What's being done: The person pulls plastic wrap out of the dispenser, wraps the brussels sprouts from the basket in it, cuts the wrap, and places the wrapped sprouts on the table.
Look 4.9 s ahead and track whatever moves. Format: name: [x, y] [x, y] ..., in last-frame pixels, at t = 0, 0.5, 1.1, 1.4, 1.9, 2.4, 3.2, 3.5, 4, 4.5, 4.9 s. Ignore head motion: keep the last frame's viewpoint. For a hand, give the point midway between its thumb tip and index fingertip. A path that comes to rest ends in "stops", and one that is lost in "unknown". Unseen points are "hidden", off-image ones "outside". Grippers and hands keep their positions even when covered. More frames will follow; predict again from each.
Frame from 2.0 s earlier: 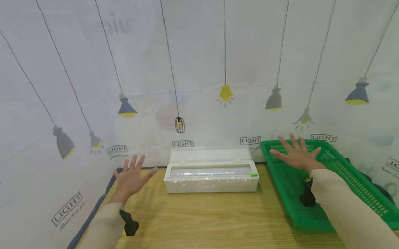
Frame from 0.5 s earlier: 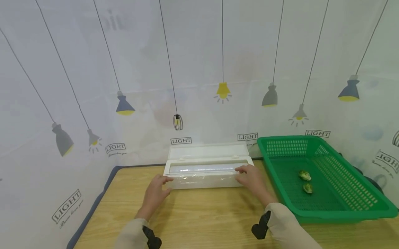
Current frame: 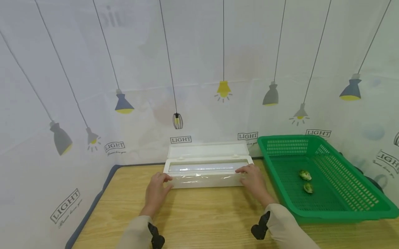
clear plastic wrap: [205, 178] [205, 177] [205, 175] [205, 175] [205, 175] [207, 173] [207, 165] [208, 163] [208, 160] [207, 158] [208, 156]
left hand: [174, 179] [173, 178] [173, 176] [174, 178] [174, 173] [180, 172] [176, 162] [177, 160] [176, 157] [173, 153] [172, 149]
right hand: [238, 173] [238, 171] [238, 168] [238, 168] [238, 168] [238, 167] [239, 158] [240, 154] [241, 151] [241, 146] [242, 142]

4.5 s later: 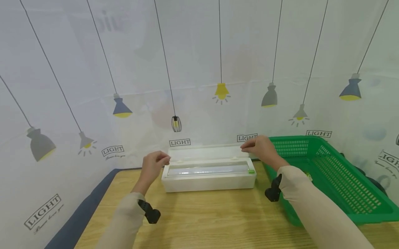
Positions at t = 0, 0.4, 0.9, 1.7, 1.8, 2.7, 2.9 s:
clear plastic wrap: [206, 161] [206, 158] [206, 156] [206, 152] [205, 151] [205, 146] [205, 145]
left hand: [172, 156] [170, 152] [168, 146] [165, 138] [165, 137] [162, 128] [162, 127]
right hand: [240, 148] [241, 144] [242, 139] [244, 132] [244, 130] [246, 120] [246, 118]

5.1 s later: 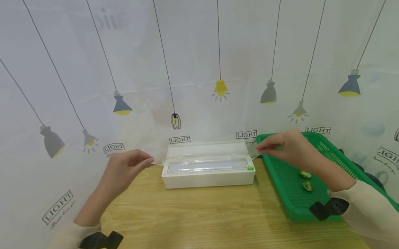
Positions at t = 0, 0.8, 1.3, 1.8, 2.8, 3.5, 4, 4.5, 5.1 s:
clear plastic wrap: hidden [208, 177] [209, 187] [209, 199] [211, 205] [212, 208] stops

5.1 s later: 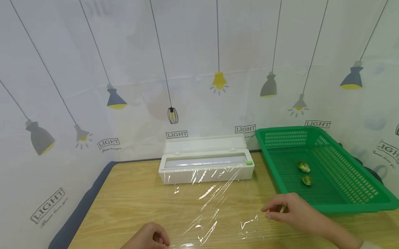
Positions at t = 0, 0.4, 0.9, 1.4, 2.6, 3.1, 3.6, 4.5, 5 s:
round green brussels sprout: [307, 181] [307, 181] [307, 181] [307, 181] [307, 181] [307, 181] [306, 181] [300, 171] [293, 159]
right hand: [261, 208] [266, 182] [274, 158] [281, 145] [296, 164] [299, 173] [299, 175] [293, 165] [286, 155]

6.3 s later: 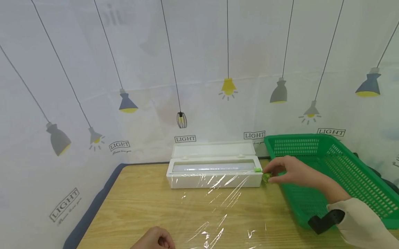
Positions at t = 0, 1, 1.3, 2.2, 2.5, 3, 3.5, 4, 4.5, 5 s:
round green brussels sprout: [266, 178] [239, 210] [230, 217] [224, 226] stops
right hand: [262, 174] [236, 207] [228, 213] [222, 221] [220, 220] [219, 219] [222, 216] [235, 219] [253, 230] [261, 239]

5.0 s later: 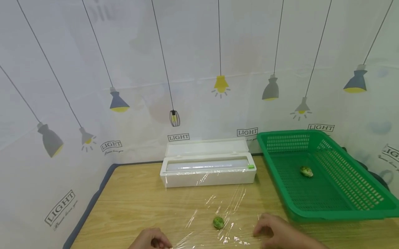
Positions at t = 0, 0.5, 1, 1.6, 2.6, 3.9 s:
left hand: [172, 243] [172, 243] [173, 241] [173, 234] [176, 215] [186, 215]
right hand: [255, 235] [255, 232] [255, 231] [255, 224] [249, 209] [241, 212]

